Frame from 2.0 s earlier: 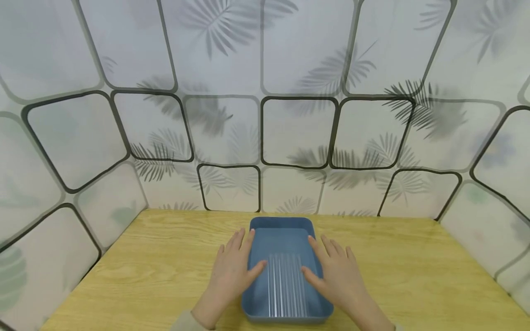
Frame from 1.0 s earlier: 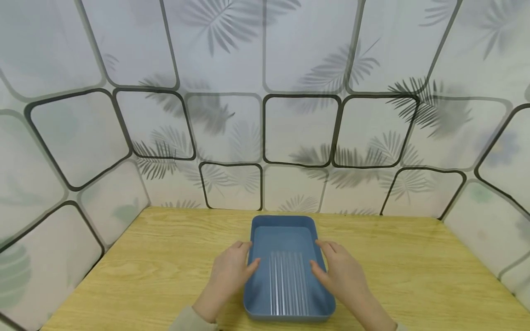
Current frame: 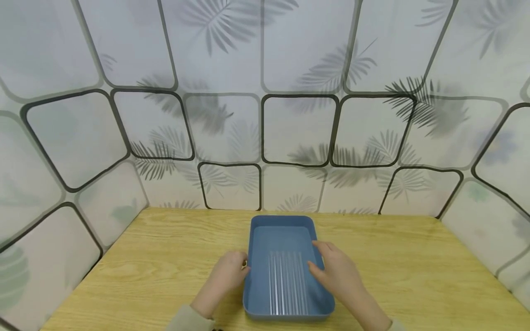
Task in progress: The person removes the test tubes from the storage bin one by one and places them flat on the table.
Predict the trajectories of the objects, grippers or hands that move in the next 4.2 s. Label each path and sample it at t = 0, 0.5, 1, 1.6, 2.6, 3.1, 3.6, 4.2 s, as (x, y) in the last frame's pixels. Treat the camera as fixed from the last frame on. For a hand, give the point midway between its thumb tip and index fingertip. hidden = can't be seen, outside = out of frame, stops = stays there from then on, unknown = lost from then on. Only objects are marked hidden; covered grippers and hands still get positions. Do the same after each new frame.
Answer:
right hand: (310, 252) (306, 250) (304, 260) (305, 270) (304, 273) (306, 276) (303, 271) (298, 271)

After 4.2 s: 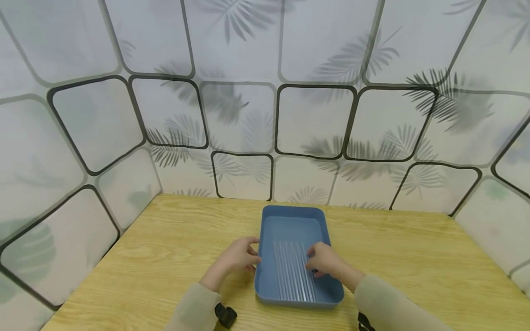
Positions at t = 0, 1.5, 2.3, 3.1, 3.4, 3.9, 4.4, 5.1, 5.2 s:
clear test tube: (308, 271) (310, 266) (326, 264) (344, 261) (345, 261) (347, 262) (346, 264) stops
right hand: (307, 261) (308, 252) (323, 249) (342, 247) (343, 248) (346, 247) (346, 251) stops

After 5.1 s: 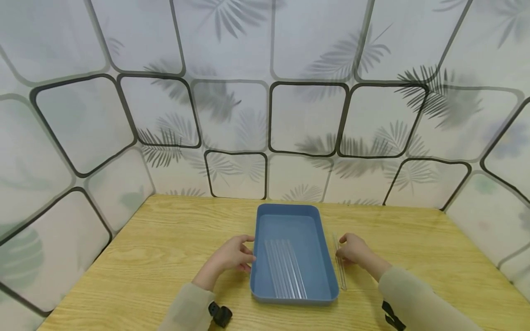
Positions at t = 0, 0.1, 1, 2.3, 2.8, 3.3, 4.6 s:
right hand: (340, 249) (339, 249) (340, 248) (332, 227) (316, 226) (311, 239) (301, 252)

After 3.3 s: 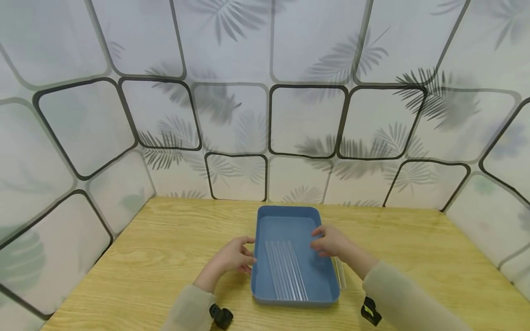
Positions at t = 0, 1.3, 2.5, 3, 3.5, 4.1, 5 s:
clear test tube: (296, 270) (296, 270) (294, 270) (294, 270) (294, 271) (295, 266) (315, 258)
right hand: (311, 241) (302, 254) (291, 261) (290, 262) (290, 263) (291, 253) (311, 246)

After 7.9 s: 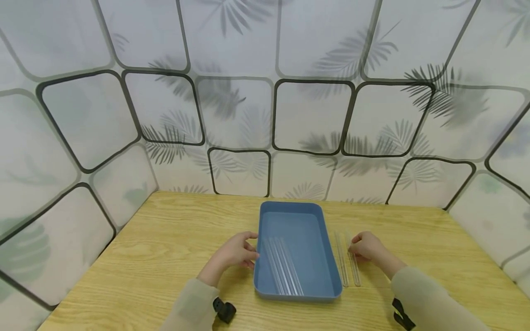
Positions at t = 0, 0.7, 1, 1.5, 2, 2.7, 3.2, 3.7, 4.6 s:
right hand: (351, 247) (351, 247) (351, 248) (351, 239) (347, 234) (323, 229) (311, 242) (305, 250) (296, 259)

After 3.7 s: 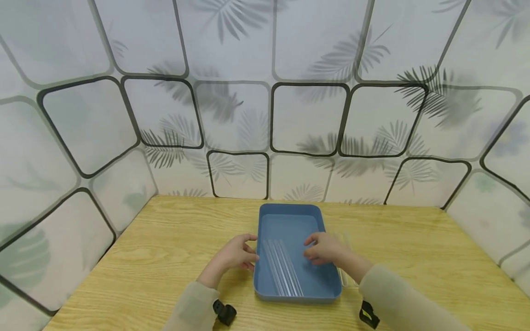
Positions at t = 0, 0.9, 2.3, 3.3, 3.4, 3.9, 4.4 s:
clear test tube: (290, 268) (290, 268) (287, 267) (289, 263) (290, 262) (294, 257) (305, 251)
right hand: (304, 251) (296, 260) (287, 266) (287, 258) (288, 256) (292, 251) (303, 246)

